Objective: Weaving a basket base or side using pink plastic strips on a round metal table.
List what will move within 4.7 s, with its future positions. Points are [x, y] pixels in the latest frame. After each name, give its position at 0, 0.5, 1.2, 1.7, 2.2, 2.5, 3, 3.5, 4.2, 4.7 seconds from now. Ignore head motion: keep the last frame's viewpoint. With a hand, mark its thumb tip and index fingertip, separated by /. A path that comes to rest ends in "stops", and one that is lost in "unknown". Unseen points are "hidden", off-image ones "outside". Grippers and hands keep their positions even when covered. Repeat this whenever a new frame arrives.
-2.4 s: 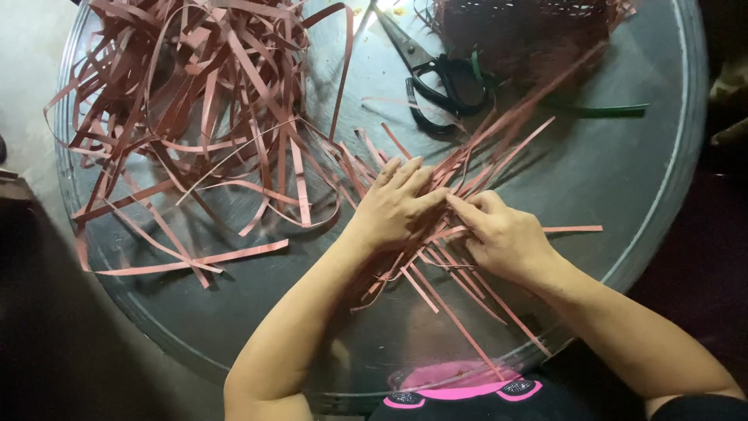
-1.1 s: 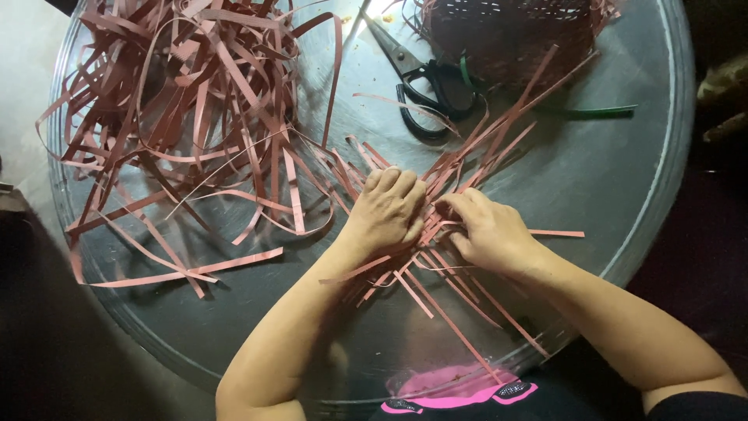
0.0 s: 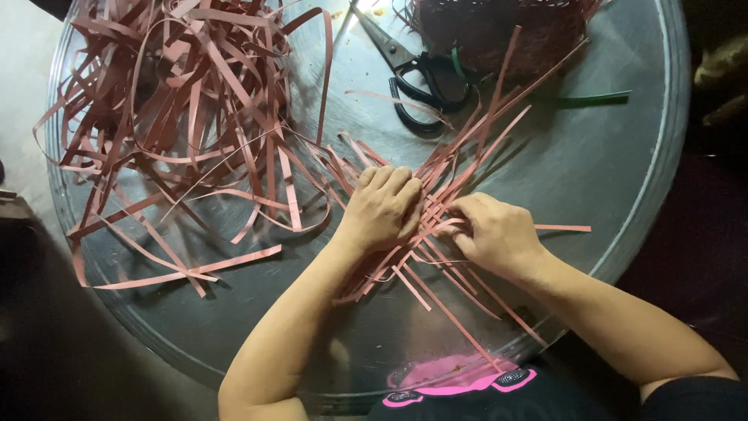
woven pink strip mat: [430, 218] [428, 218] [426, 216] [425, 217] [414, 223] [415, 223] [408, 230] [415, 230] [424, 223] [444, 211]
bent pink plastic strip: hidden hidden hidden hidden [277, 188] [277, 188] [286, 215] [261, 278] [208, 284] [208, 284]
long pink plastic strip: hidden hidden hidden hidden hidden hidden hidden hidden [490, 188] [466, 172]
left hand: [421, 206]/[414, 192] [421, 208]/[413, 189] [418, 207]/[410, 193] [416, 204]/[410, 191] [393, 245]/[378, 225] [400, 257]/[402, 229] [362, 213]/[367, 200] [305, 209]/[307, 209] [406, 253]/[404, 237] [471, 297]/[459, 232]
right hand: [447, 230]/[451, 208] [446, 228]/[442, 194] [439, 223]/[438, 200] [441, 225]/[440, 201] [449, 237]/[445, 215] [439, 210]/[421, 194] [452, 217]/[425, 191] [443, 219]/[434, 195] [462, 222]/[463, 181] [458, 187]/[441, 157]

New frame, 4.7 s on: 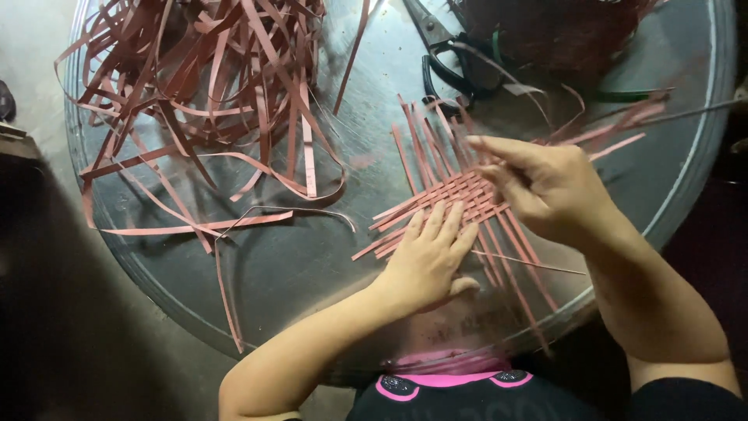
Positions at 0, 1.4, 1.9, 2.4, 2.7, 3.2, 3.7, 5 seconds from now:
woven pink strip mat: [462, 200] [440, 204] [445, 201] [449, 202] [446, 205] [453, 200] [450, 203] [441, 205]
long pink plastic strip: [497, 158] [445, 173] [501, 138] [466, 159] [466, 168] [511, 110] [466, 148] [465, 140]
left hand: [478, 288]/[475, 222] [392, 180]/[406, 170] [473, 210]/[466, 188] [471, 238]/[470, 198] [456, 196]/[459, 181] [453, 173]/[444, 175] [456, 176]/[452, 135] [448, 161]/[445, 124]
right hand: [486, 172]/[473, 139] [467, 184]/[461, 173] [512, 136]/[515, 122] [471, 157]/[476, 158] [474, 164]/[471, 162] [517, 112]/[521, 109] [470, 149]/[470, 151] [474, 140]/[468, 149]

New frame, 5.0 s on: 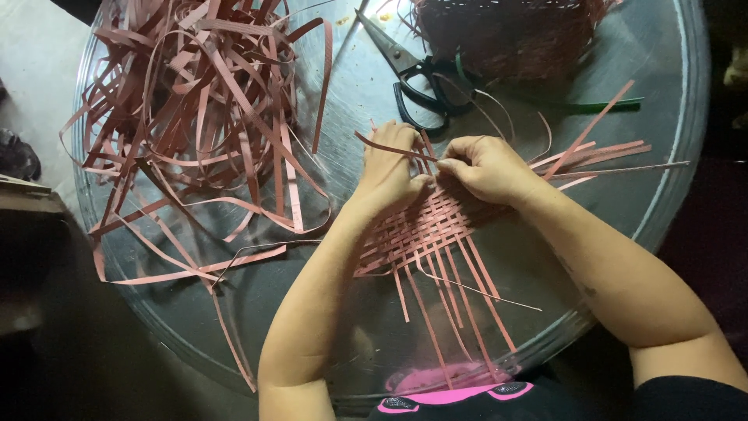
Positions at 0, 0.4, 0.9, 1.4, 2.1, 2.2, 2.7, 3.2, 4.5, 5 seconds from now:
long pink plastic strip: [437, 161] [439, 155] [438, 170] [439, 183] [437, 185] [437, 186] [439, 184] [425, 193] [427, 184] [421, 194]
left hand: [428, 181]/[419, 146] [429, 177]/[417, 145] [424, 182]/[434, 166] [408, 176]/[415, 150] [419, 210]/[410, 195] [420, 209]/[413, 192] [421, 211]/[414, 200] [419, 211]/[413, 200] [400, 175]/[413, 162] [413, 213]/[410, 188]
right hand: [445, 161]/[441, 169] [442, 156]/[440, 166] [437, 164]/[436, 172] [449, 179]/[438, 180] [449, 184]/[443, 183] [449, 184]/[441, 184] [437, 177]/[439, 171] [425, 196]/[423, 195] [438, 197]/[431, 193] [426, 194]/[424, 195]

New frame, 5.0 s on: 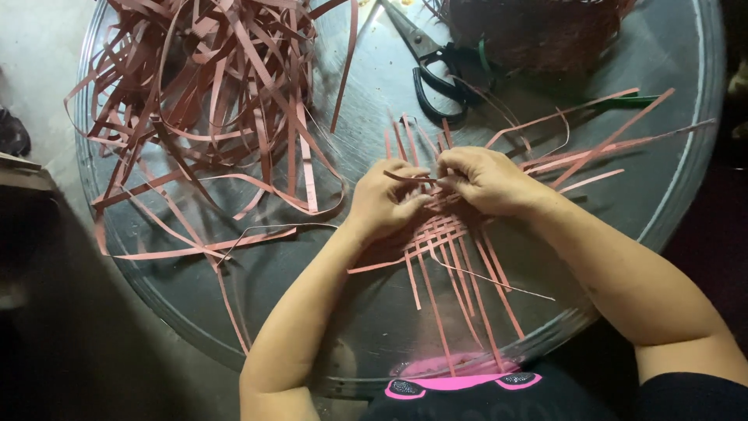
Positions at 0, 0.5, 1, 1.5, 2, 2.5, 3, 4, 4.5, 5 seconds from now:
long pink plastic strip: [437, 180] [432, 179] [432, 177] [436, 178] [486, 166] [472, 175] [481, 166] [474, 171] [466, 176] [466, 176]
left hand: [428, 198]/[427, 173] [417, 197]/[429, 186] [415, 200]/[434, 185] [418, 186]/[423, 172] [430, 193]/[422, 180] [445, 205]/[415, 188] [442, 202]/[420, 184] [445, 202]/[419, 187] [445, 201]/[415, 193] [445, 204]/[416, 194]
right hand: [442, 180]/[441, 180] [433, 177]/[437, 173] [433, 176]/[438, 172] [447, 179]/[440, 176] [490, 161]/[490, 158] [472, 169]/[479, 170] [485, 164]/[486, 159] [475, 169]/[479, 164] [467, 173]/[469, 168] [468, 172]/[469, 171]

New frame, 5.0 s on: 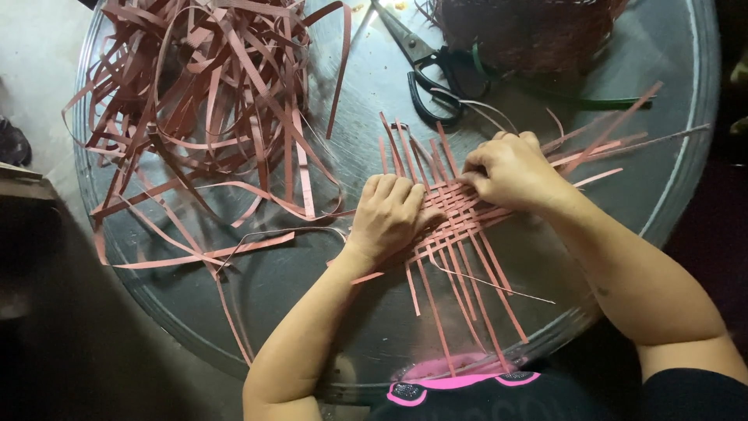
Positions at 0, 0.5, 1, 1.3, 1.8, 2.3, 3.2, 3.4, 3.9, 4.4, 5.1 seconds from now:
woven pink strip mat: [438, 215] [436, 216] [436, 217] [435, 216] [436, 215] [435, 215] [426, 222] stops
long pink plastic strip: [463, 180] [436, 192] [437, 191] [448, 187] [450, 187] [447, 188] [415, 197] [416, 196] [412, 198] [417, 191] [416, 188]
left hand: [442, 209]/[413, 200] [437, 206]/[407, 200] [437, 206]/[409, 201] [438, 206]/[413, 199] [439, 207]/[414, 203] [441, 206]/[408, 204] [382, 219]/[380, 215] [379, 216]/[380, 211] [409, 208]/[404, 192] [399, 160]/[386, 133] [405, 197]/[413, 185]
right hand: [465, 177]/[466, 175] [445, 196]/[444, 191] [441, 198]/[446, 187] [457, 202]/[459, 173] [459, 204]/[459, 180] [450, 203]/[458, 179] [423, 197]/[419, 195] [428, 183]/[418, 179] [415, 197]/[413, 193] [423, 190]/[418, 189] [422, 186]/[420, 187]

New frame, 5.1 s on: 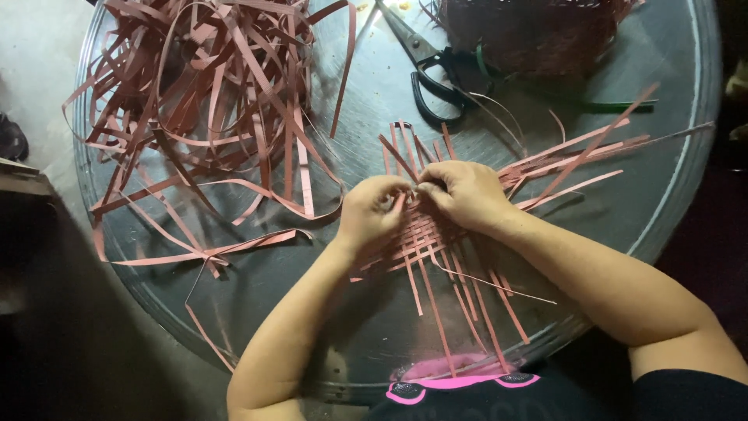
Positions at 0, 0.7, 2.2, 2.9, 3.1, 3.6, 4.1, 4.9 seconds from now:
long pink plastic strip: [416, 187] [414, 192] [417, 194] [406, 199] stops
left hand: [406, 195]/[414, 184] [417, 223]/[422, 213] [414, 219]/[412, 192] [399, 161]/[388, 155] [398, 158]/[380, 146] [394, 159]/[381, 154] [385, 145]/[379, 142] [384, 218]/[385, 209]
right hand: [422, 185]/[420, 186] [420, 190]/[416, 191] [426, 216]/[425, 196] [411, 215]/[407, 199] [408, 214]/[404, 200] [421, 217]/[404, 199] [407, 215]/[404, 199] [405, 206]/[406, 196]

